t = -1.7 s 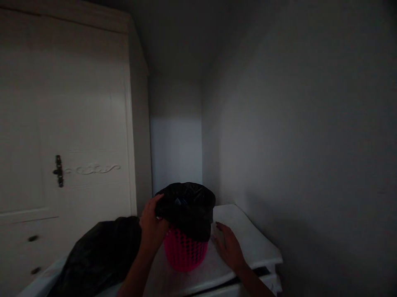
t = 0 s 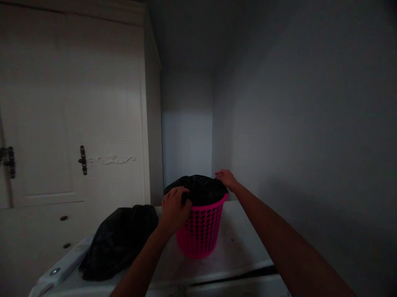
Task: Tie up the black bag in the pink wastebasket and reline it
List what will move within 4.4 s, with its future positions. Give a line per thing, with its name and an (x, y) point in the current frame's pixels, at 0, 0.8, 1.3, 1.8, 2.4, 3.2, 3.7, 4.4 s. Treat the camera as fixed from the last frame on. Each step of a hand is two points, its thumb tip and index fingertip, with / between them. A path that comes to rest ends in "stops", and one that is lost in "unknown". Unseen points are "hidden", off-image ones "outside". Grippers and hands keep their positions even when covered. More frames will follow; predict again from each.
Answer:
black plastic trash bag: (198, 191) (202, 189) (199, 190) (206, 179) (204, 176) (196, 187) (201, 189) (206, 188)
left hand: (185, 200)/(189, 192) (185, 196)/(175, 184) (173, 176)/(173, 175) (194, 177)/(183, 162) (193, 208)/(193, 185) (172, 178)/(175, 173) (196, 190)/(186, 170) (208, 190)/(203, 177)
right hand: (217, 178)/(215, 176) (213, 151)/(209, 150) (212, 163)/(210, 164) (217, 141)/(213, 144) (213, 137)/(210, 142) (225, 159)/(228, 151) (190, 182)/(190, 181) (217, 168)/(213, 164)

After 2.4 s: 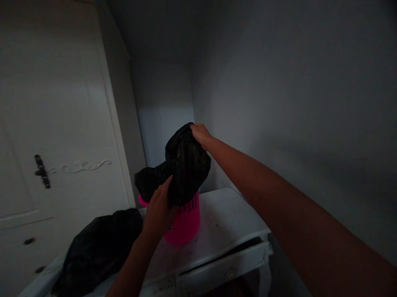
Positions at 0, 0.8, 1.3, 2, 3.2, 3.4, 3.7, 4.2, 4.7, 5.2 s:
black plastic trash bag: (183, 167) (175, 180) (179, 181) (185, 179) (180, 183) (177, 184) (177, 184) (179, 184) (178, 185) (175, 186)
left hand: (174, 202)/(172, 178) (146, 174)/(150, 169) (172, 182)/(162, 164) (188, 180)/(183, 168) unknown
right hand: (189, 126)/(187, 132) (203, 147)/(205, 139) (167, 175)/(167, 174) (193, 156)/(191, 154) (170, 161)/(173, 168) (170, 170)/(174, 167) (170, 169)/(174, 173) (173, 169)/(174, 169) (178, 182)/(176, 160) (183, 178)/(174, 167)

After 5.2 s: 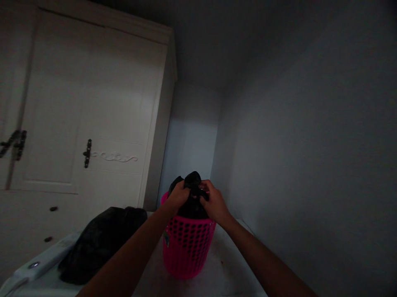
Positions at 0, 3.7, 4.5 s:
black plastic trash bag: (192, 203) (253, 250) (248, 249)
left hand: (194, 189)/(197, 187) (175, 249)/(161, 228) (117, 255)/(119, 249)
right hand: (201, 198)/(196, 185) (229, 248)/(226, 244) (228, 249)/(227, 244)

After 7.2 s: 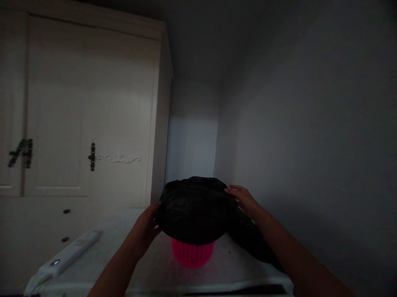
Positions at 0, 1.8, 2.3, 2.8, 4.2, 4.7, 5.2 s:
black plastic trash bag: (196, 210) (191, 222) (193, 224) (197, 225) (195, 214) stops
left hand: (165, 205)/(164, 202) (167, 215)/(165, 218) (184, 191)/(184, 203) (201, 216)/(191, 224) (163, 225)/(161, 218) (171, 228)/(173, 226) (172, 232)/(173, 231)

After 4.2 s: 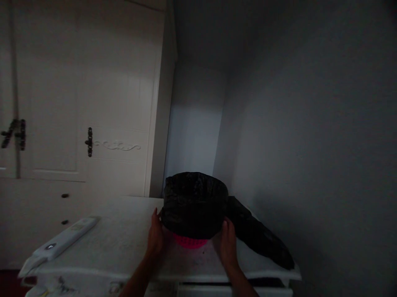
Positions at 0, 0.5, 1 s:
left hand: (162, 214)/(160, 207) (170, 217)/(172, 216) (171, 222)/(172, 220)
right hand: (226, 221)/(222, 215) (215, 226)/(211, 218) (214, 226)/(210, 221)

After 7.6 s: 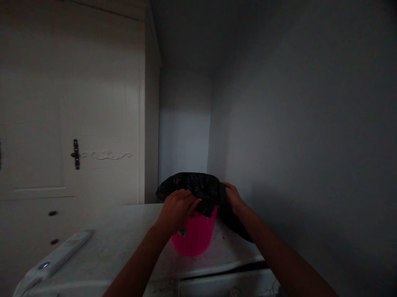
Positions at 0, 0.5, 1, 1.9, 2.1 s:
left hand: (200, 199)/(195, 205) (201, 204)/(198, 206) (196, 198)/(196, 191) (164, 189)/(164, 185) (160, 189)/(161, 183)
right hand: (219, 187)/(215, 185) (219, 185)/(217, 188) (216, 177)/(214, 178) (202, 171)/(203, 173) (192, 159)/(190, 157)

